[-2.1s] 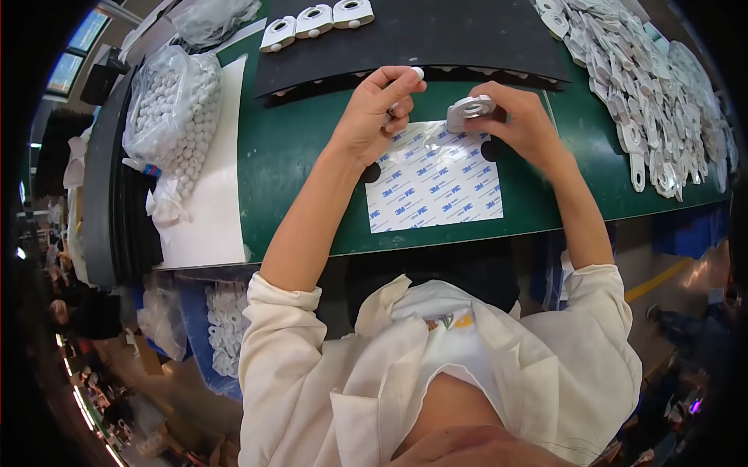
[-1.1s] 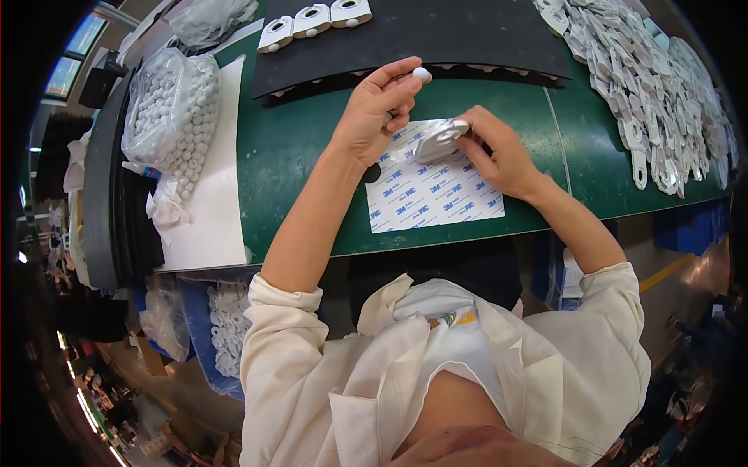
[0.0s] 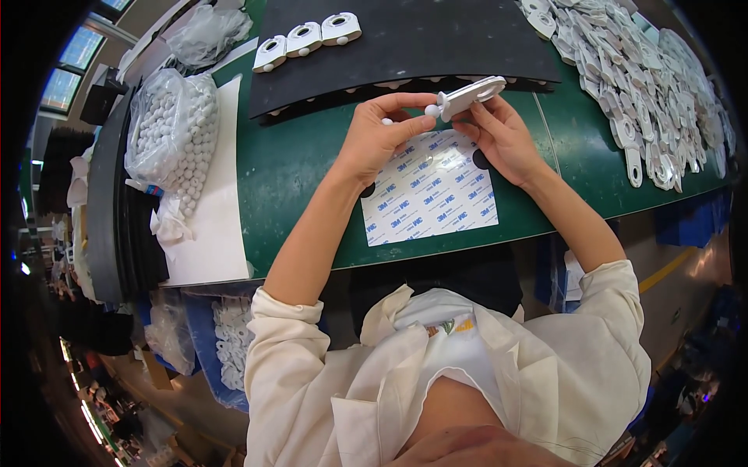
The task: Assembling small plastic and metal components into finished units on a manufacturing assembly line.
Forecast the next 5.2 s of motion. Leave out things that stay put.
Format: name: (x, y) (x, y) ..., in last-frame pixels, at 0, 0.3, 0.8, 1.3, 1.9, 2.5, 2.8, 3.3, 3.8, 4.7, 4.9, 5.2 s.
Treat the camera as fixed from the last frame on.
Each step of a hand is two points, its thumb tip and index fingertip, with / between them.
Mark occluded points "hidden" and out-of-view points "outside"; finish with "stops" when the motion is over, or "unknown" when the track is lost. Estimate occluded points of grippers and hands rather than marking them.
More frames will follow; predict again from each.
white plastic housing with round hole: (470, 97) (460, 97) (420, 17) (377, 18) stops
white plastic housing with round hole: hidden hidden hidden hidden hidden hidden hidden (622, 102) (520, 114) (445, 131) (437, 141) (438, 143)
small white ball: (432, 111) (436, 121) (424, 43) (383, 28) stops
small white ball: hidden hidden hidden hidden hidden hidden hidden hidden (392, 98) (404, 85) stops
left hand: (434, 123)/(433, 106) (442, 134)/(435, 120) (418, 97)/(411, 87) (399, 97)/(407, 91) (386, 97)/(398, 96) (392, 96)/(403, 93) (396, 106)/(403, 93) (394, 102)/(405, 94) (388, 91)/(402, 90) (398, 84)/(405, 84) stops
right hand: (477, 103)/(461, 91) (474, 111)/(456, 101) (432, 9)/outside (406, 4)/(404, 1) (549, 101)/(545, 51) (547, 86)/(548, 57) (559, 69)/(563, 54) (610, 90)/(621, 98) (542, 136)/(539, 118) (461, 139)/(454, 129) (454, 145)/(450, 137) (455, 146)/(452, 140)

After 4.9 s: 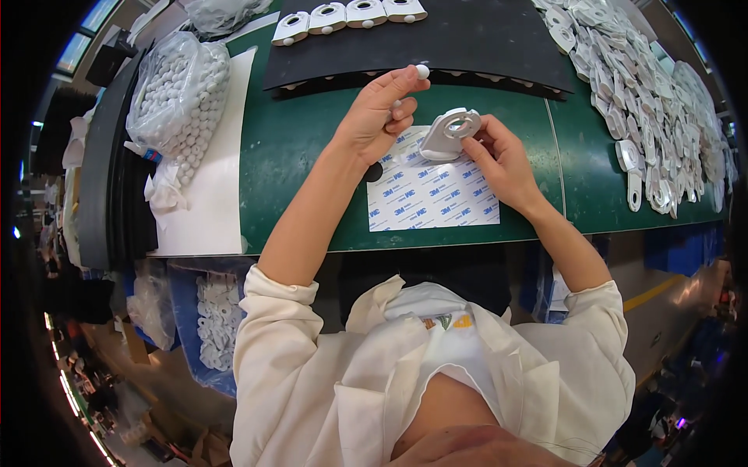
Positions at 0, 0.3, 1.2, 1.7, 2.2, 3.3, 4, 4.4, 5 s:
white plastic housing with round hole: (448, 135) (449, 138) (497, 104) (496, 104) (495, 105) (444, 9) stops
white plastic housing with round hole: hidden hidden hidden hidden hidden hidden (566, 34) (538, 50) (447, 138)
small white ball: (422, 71) (425, 73) (445, 98) (451, 109) (455, 113) (450, 21) stops
small white ball: hidden hidden hidden hidden hidden (415, 107) (434, 87) (437, 80) (431, 74)
left hand: (411, 70)/(421, 76) (416, 73)/(425, 72) (443, 100)/(448, 86) (449, 113)/(451, 104) (452, 117)/(449, 113) (414, 110)/(426, 83) (424, 76)/(439, 84) (427, 82)/(435, 81) (420, 75)/(432, 75)
right hand: (465, 142)/(462, 133) (466, 143)/(464, 136) (501, 112)/(486, 100) (500, 111)/(487, 100) (497, 111)/(486, 98) outside (564, 41)/(578, 43) (546, 65)/(543, 59) (462, 144)/(459, 136)

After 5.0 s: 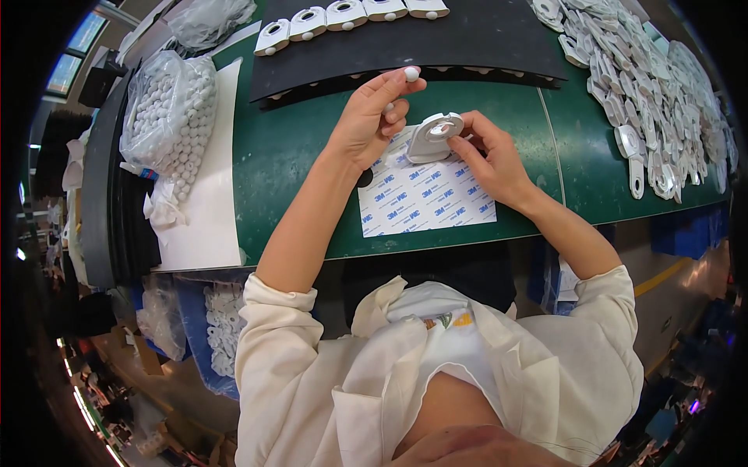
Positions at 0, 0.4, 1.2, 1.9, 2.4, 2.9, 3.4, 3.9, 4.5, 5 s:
white plastic housing with round hole: (434, 138) (429, 148) (484, 89) (490, 86) (465, 0) stops
white plastic housing with round hole: hidden hidden hidden hidden hidden hidden hidden (617, 87) (444, 132) (439, 139)
small white ball: (411, 74) (414, 76) (442, 105) (450, 105) (472, 12) stops
small white ball: (388, 107) (389, 109) hidden hidden (403, 124) hidden hidden hidden (397, 75) (406, 75)
left hand: (403, 74)/(416, 73) (404, 76)/(417, 69) (437, 115)/(438, 96) (451, 121)/(434, 85) (386, 67)/(439, 76) (416, 87)/(426, 109) (386, 70)/(384, 117) (397, 82)/(406, 73) (386, 63)/(406, 64) (402, 77)/(407, 69)
right hand: (452, 142)/(449, 134) (452, 148)/(449, 139) (490, 99)/(473, 87) (491, 92)/(479, 75) outside (594, 50)/(601, 42) (607, 71)/(614, 71) (614, 87)/(625, 91) (459, 144)/(453, 132) (455, 146)/(452, 138)

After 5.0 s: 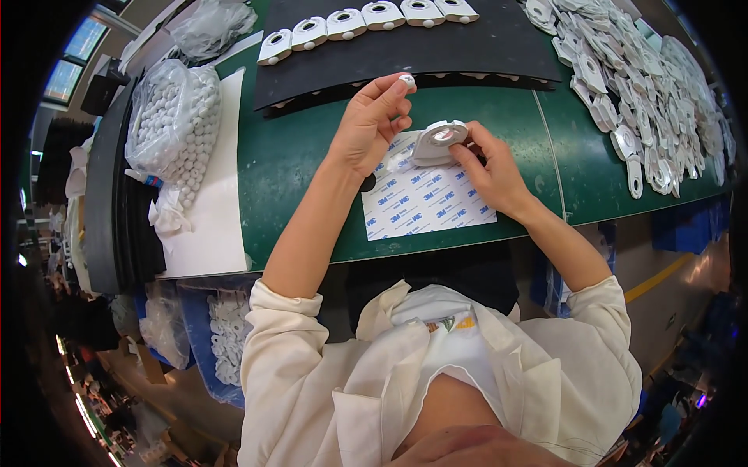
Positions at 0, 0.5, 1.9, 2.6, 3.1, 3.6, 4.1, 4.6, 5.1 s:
white plastic housing with round hole: (439, 144) (442, 140) (492, 17) (490, 9) (492, 16) stops
white plastic housing with round hole: hidden hidden hidden hidden hidden (603, 81) (610, 49) (581, 34) (438, 131)
small white ball: (406, 82) (415, 86) (495, 42) (498, 34) (501, 29) stops
left hand: (402, 84)/(407, 77) (410, 87)/(418, 75) (448, 125)/(433, 83) (420, 95)/(420, 87) (413, 92)/(414, 84) (248, 51)/(234, 41) (187, 80)/(180, 77) (133, 84)/(128, 91) (367, 39)/(387, 39)
right hand: (455, 150)/(451, 142) (454, 153)/(448, 143) (508, 21)/(507, 11) (474, 28)/(467, 12) (555, 30)/(559, 19) (598, 83)/(609, 82) (607, 60)/(613, 59) (577, 49)/(574, 43) (457, 136)/(450, 127)

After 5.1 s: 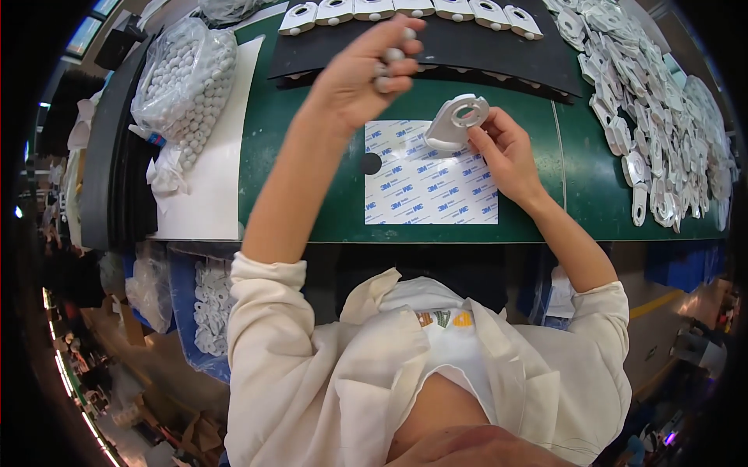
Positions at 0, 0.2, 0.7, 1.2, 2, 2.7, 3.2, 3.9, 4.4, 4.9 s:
white plastic housing with round hole: (455, 123) (447, 131) (446, 141) (512, 89) (509, 84) (566, 21) (549, 29) stops
white plastic housing with round hole: hidden hidden hidden hidden hidden hidden hidden (607, 106) (592, 99) (455, 129)
small white ball: hidden hidden (434, 54) (456, 75) (476, 94) (537, 56) (559, 43) stops
small white ball: hidden hidden hidden hidden hidden hidden hidden hidden (453, 69) (442, 58)
handful of small white balls: (389, 65) (416, 86) (413, 92) (419, 92) (432, 96) (423, 99) (426, 101) (427, 104) (425, 105) (420, 96)
left hand: (396, 21)/(416, 25) (433, 48)/(436, 48) (425, 54)/(436, 51) (450, 83)/(452, 68) (475, 109)/(472, 93) (428, 56)/(454, 73) (431, 64)/(458, 75) (440, 66)/(452, 75) (444, 71)/(453, 61) (433, 58)/(445, 55)
right hand: (471, 132)/(466, 123) (466, 138)/(462, 128) (465, 143)/(462, 134) (506, 101)/(494, 88) (509, 97)/(496, 86) (566, 28)/(571, 19) (563, 32)/(564, 34) (607, 109)/(617, 103) (589, 105)/(592, 94) (469, 141)/(466, 129)

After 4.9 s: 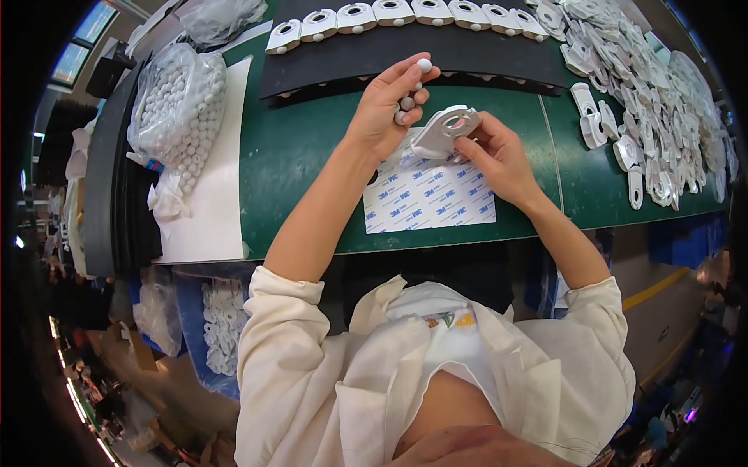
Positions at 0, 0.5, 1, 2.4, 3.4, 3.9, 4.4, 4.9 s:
white plastic housing with round hole: (444, 133) (442, 140) (471, 118) (349, 26) (281, 67) stops
white plastic housing with round hole: hidden hidden hidden hidden hidden (630, 93) (470, 118) (439, 138)
small white ball: (424, 65) (422, 65) (433, 73) (356, 57) (280, 84) stops
left hand: (416, 66)/(428, 60) (415, 67)/(424, 64) (427, 79)/(430, 65) (450, 97)/(443, 84) (412, 64)/(428, 77) (426, 75)/(435, 65) (408, 63)/(420, 70) (418, 70)/(423, 65)
right hand: (459, 143)/(455, 131) (456, 147)/(456, 137) (469, 132)/(464, 118) (367, 24)/(372, 4) (573, 80)/(585, 73) (615, 80)/(632, 81) (488, 133)/(486, 112) (456, 144)/(453, 134)

